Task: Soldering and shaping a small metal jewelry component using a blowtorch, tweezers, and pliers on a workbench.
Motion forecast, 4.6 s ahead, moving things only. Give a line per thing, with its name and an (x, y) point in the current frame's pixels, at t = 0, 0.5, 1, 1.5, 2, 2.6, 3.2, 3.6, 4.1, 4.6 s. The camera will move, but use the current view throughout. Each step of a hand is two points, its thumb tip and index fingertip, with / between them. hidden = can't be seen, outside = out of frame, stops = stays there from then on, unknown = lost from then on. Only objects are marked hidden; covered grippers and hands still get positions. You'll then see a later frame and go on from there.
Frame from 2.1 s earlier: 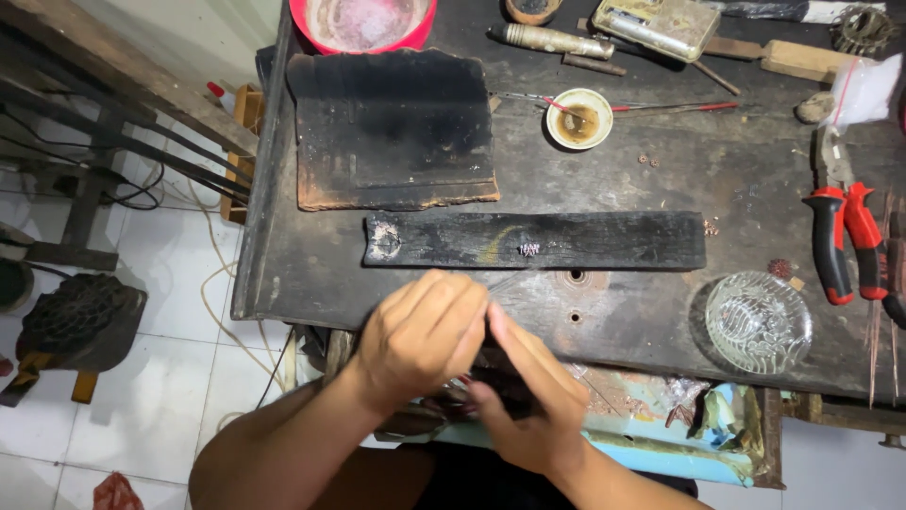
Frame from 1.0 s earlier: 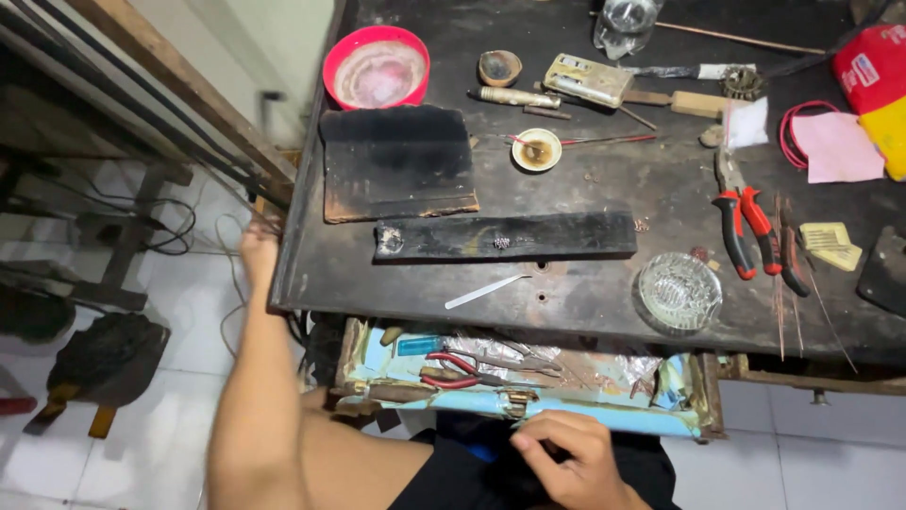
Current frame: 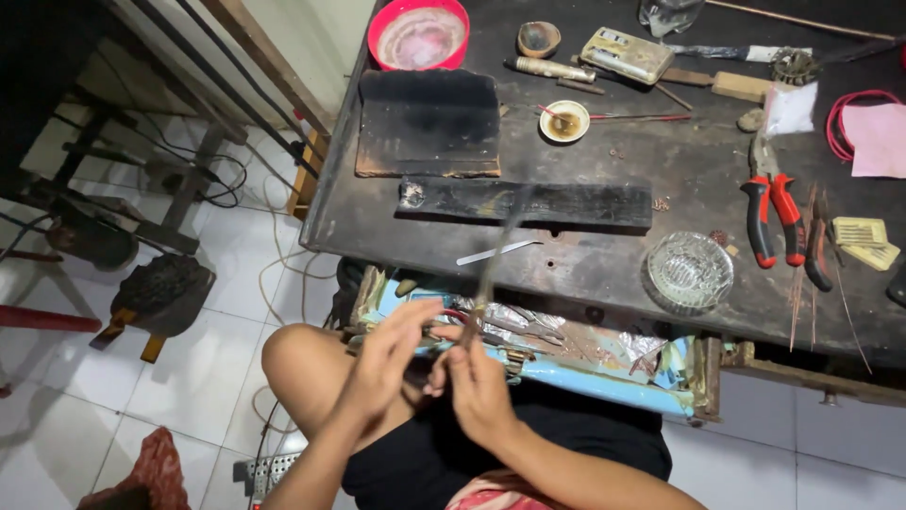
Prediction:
bent-neck metal blowtorch: (486, 285) (574, 300) (555, 313) (520, 309) (451, 287) (475, 291) (484, 297) (481, 297) (477, 292) (476, 287)
blue lighter: (433, 297) (437, 300) (510, 285) (479, 302) (453, 316) stops
metal tweezers: (491, 252) (491, 252) (491, 252) (491, 252) (491, 252) (505, 267) (609, 314) (607, 256) (572, 227) (561, 235)
left hand: (415, 330)/(440, 314) (417, 311)/(422, 300) (492, 245)/(512, 294) (485, 305)/(483, 300) (445, 354)/(430, 325) (463, 357)/(458, 333) (475, 358)/(465, 340) (473, 357)/(464, 338) (471, 353)/(463, 335) (468, 349)/(462, 331)
right hand: (452, 351)/(436, 326) (537, 375)/(538, 328) (522, 409)/(553, 356) (493, 407)/(524, 349) (477, 374)/(470, 319) (485, 300)/(483, 295) (597, 344)/(599, 332) (596, 290)/(616, 284) (581, 254)/(586, 241) (575, 259)/(579, 249)

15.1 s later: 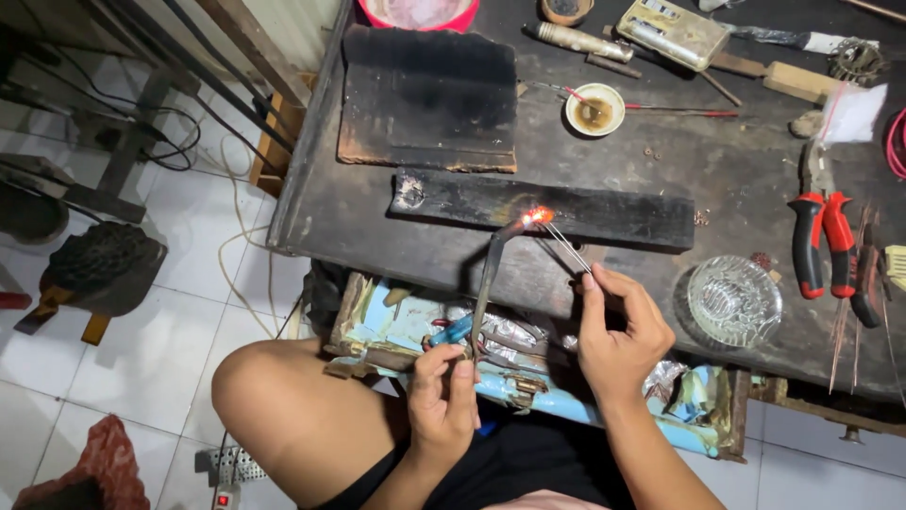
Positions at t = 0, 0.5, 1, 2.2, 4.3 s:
metal tweezers: (571, 251) (570, 250) (571, 252) (551, 278) (579, 287)
left hand: (469, 372)/(460, 350) (469, 372)/(461, 353) (471, 371)/(461, 351) (264, 125)/(269, 112) (525, 493)/(553, 487)
right hand: (591, 283)/(599, 271) (593, 283)/(599, 271) (592, 284)/(599, 276) (569, 301)/(577, 300) (586, 310)/(598, 321)

